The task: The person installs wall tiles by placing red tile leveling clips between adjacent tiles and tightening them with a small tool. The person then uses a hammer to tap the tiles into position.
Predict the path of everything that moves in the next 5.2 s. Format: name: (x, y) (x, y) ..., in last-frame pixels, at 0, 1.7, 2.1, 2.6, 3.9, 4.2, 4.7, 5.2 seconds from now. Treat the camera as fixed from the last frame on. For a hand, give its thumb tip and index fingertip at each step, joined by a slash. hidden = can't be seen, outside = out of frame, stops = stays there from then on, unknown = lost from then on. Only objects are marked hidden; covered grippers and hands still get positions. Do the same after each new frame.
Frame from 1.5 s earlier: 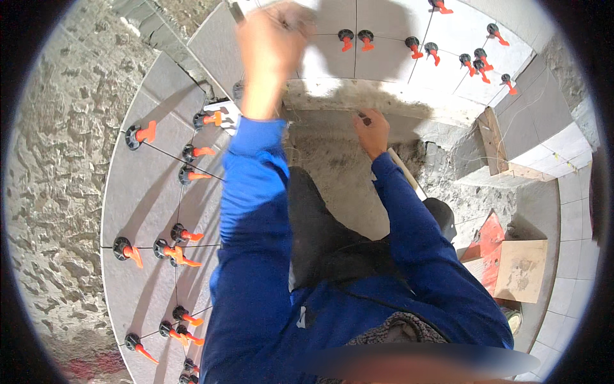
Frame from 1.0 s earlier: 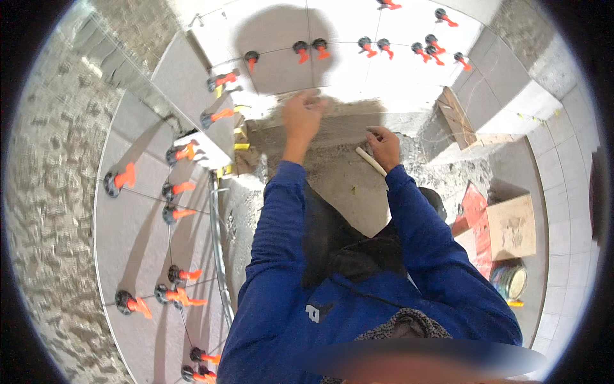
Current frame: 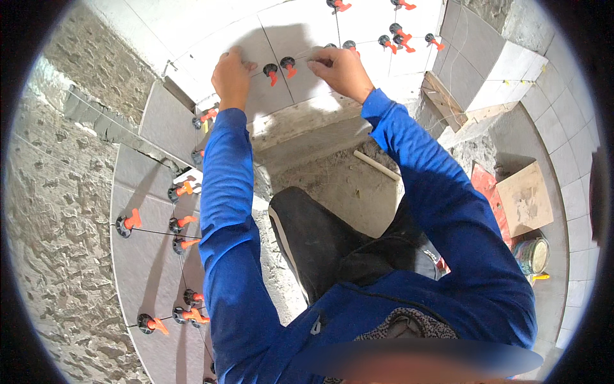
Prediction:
red and black tile leveling clip: (236, 53) (240, 67) (235, 76) (228, 92) stops
small black pointed tool: (323, 61) (381, 135) (385, 132) (384, 135) (314, 103) (441, 178) (470, 212) (277, 90)
left hand: (252, 63)/(239, 56) (247, 78)/(237, 74) (251, 79)/(250, 78) (257, 74)/(257, 72) (223, 88)/(209, 78) (312, 163)/(308, 151) (319, 148)/(314, 150) (258, 71)/(266, 86)
right hand: (312, 67)/(314, 62) (373, 137)/(373, 137) (376, 134)/(375, 132) (379, 136)/(379, 134) (307, 105)/(309, 104) (431, 181)/(436, 175) (462, 205)/(460, 203) (268, 90)/(275, 97)

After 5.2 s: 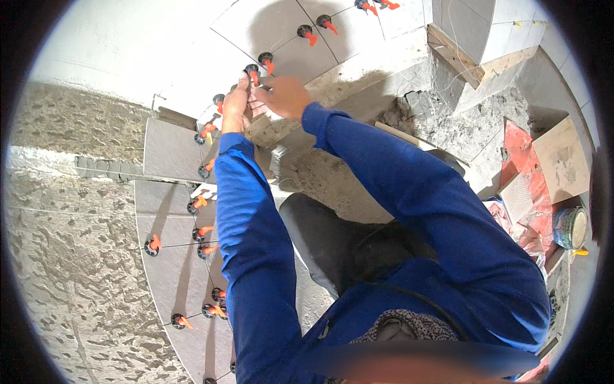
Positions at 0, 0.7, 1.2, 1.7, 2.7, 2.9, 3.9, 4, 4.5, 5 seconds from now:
red and black tile leveling clip: hidden hidden hidden hidden hidden hidden hidden (511, 276) (496, 165) (339, 135)
left hand: (243, 73)/(257, 84) (254, 67)/(252, 74) (257, 70)/(243, 79) (242, 114)/(234, 111) (335, 160)/(325, 152) (335, 166)/(326, 159) (326, 173)/(324, 160) (326, 173)/(325, 161) (396, 148)/(388, 122) (331, 139)/(323, 125)
right hand: (254, 91)/(267, 94) (250, 88)/(254, 89) (250, 90)/(254, 92) (388, 159)/(383, 143) (503, 241)/(502, 245) (502, 266)/(505, 266) (509, 284)/(510, 281) (512, 283)/(514, 280) (501, 175)/(499, 172) (354, 135)/(350, 132)

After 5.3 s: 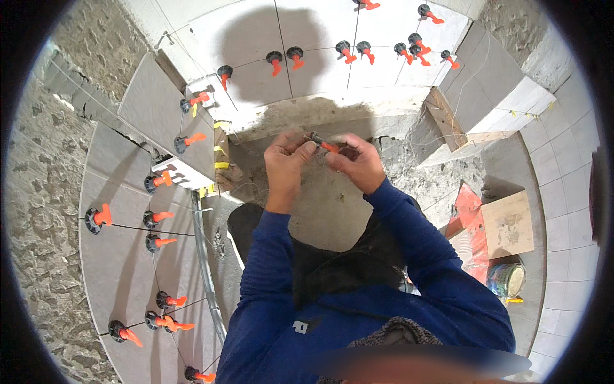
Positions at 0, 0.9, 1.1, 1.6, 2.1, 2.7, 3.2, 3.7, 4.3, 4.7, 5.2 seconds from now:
red and black tile leveling clip: (322, 143) (312, 93) (297, 58) (293, 50) (296, 49) (290, 45) stops
small black pointed tool: hidden (336, 115) (317, 73) (312, 58) (316, 59) hidden hidden hidden hidden hidden hidden
left hand: (312, 143)/(303, 129) (293, 97)/(280, 83) (258, 48)/(247, 44) (258, 63)/(255, 63) (295, 144)/(294, 141) (295, 143)/(290, 141) (279, 54)/(276, 41) (281, 53)/(289, 43) (286, 49)/(275, 41) (282, 52)/(279, 40) (279, 54)/(282, 38)
right hand: (332, 150)/(332, 143) (321, 107)/(330, 110) (305, 71)/(315, 72) (298, 55)/(308, 58) (304, 55)/(312, 58) (291, 50)/(299, 53) (289, 48)/(295, 55) stops

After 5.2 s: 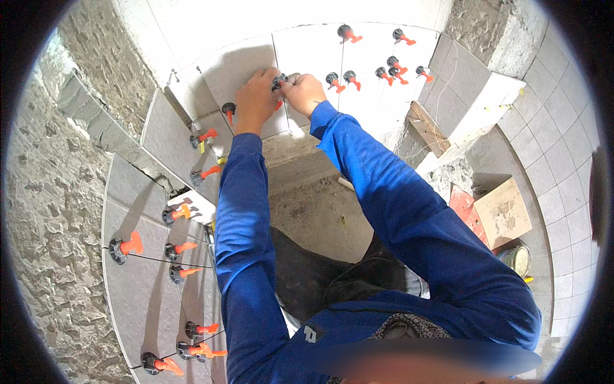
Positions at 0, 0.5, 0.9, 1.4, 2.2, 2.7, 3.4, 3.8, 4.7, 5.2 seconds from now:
left hand: (275, 89)/(277, 74) (276, 89)/(285, 79) (278, 87)/(282, 76) (278, 88)/(272, 78) (280, 83)/(281, 80) (277, 85)/(282, 80) (275, 84)/(278, 84) (275, 83)/(278, 83) (260, 35)/(259, 25) (262, 31)/(257, 24)
right hand: (281, 84)/(286, 91) (282, 85)/(287, 91) (281, 85)/(286, 92) (282, 85)/(286, 92) (283, 86)/(287, 91) (281, 87)/(286, 91) (277, 88)/(284, 93) (274, 93)/(284, 95) (307, 108)/(309, 107) (347, 165)/(347, 167)

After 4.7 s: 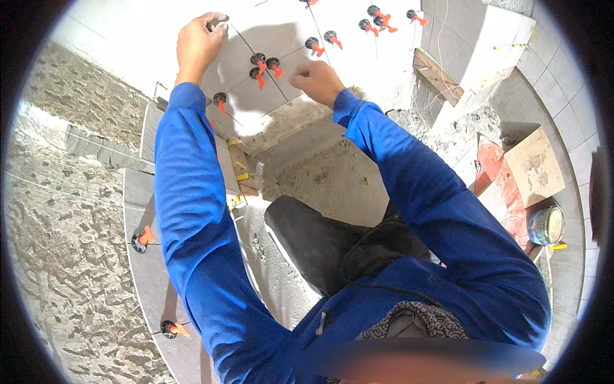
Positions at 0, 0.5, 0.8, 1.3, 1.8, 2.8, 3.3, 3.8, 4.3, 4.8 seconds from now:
small black pointed tool: hidden (359, 123) (364, 138) (366, 141) hidden hidden hidden hidden hidden hidden
left hand: (225, 26)/(222, 17) (228, 21)/(223, 15) (225, 23)/(217, 17) (220, 25)/(221, 19) (218, 26)/(219, 17) (224, 31)/(219, 18) (200, 37)/(205, 23) (212, 25)/(201, 18) stops
right hand: (292, 79)/(296, 77) (349, 126)/(351, 128) (355, 142)/(356, 141) (356, 143)/(357, 142) (305, 121)/(290, 92) (323, 121)/(309, 86) (369, 122)/(372, 87) (486, 255)/(488, 251) (498, 260)/(499, 265) (510, 262)/(511, 258)

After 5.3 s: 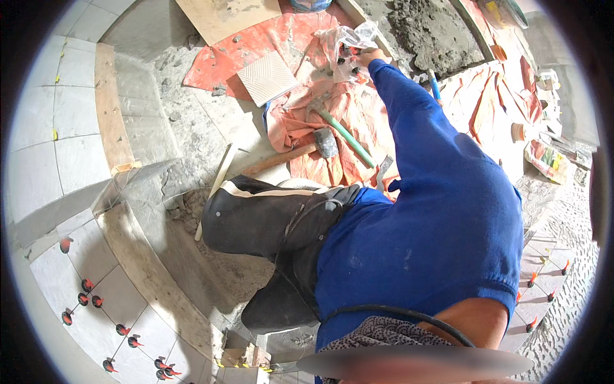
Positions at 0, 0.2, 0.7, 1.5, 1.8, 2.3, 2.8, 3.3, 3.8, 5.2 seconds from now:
red and black tile leveling clip: hidden (346, 52) (309, 107) (191, 348) (200, 363) (194, 365) (190, 372) (150, 383) outside outside
small flat metal scraper: hidden hidden outside outside (193, 365) (188, 370) (183, 375) outside hidden hidden
small black pointed tool: hidden hidden hidden hidden (199, 348) (195, 354) (168, 364) (147, 370) (141, 375) hidden
left hand: outside outside outside (196, 356)/(185, 349) (204, 369)/(191, 362) (199, 369)/(186, 364) (195, 379)/(180, 369) outside outside outside/(143, 382)
right hand: (356, 58)/(357, 56) (343, 61)/(345, 58) (351, 53)/(354, 49) (193, 339)/(184, 346) (202, 346)/(196, 358) (200, 364)/(193, 358) (191, 368)/(194, 362) (154, 378)/(149, 370) (147, 381)/(142, 375) outside

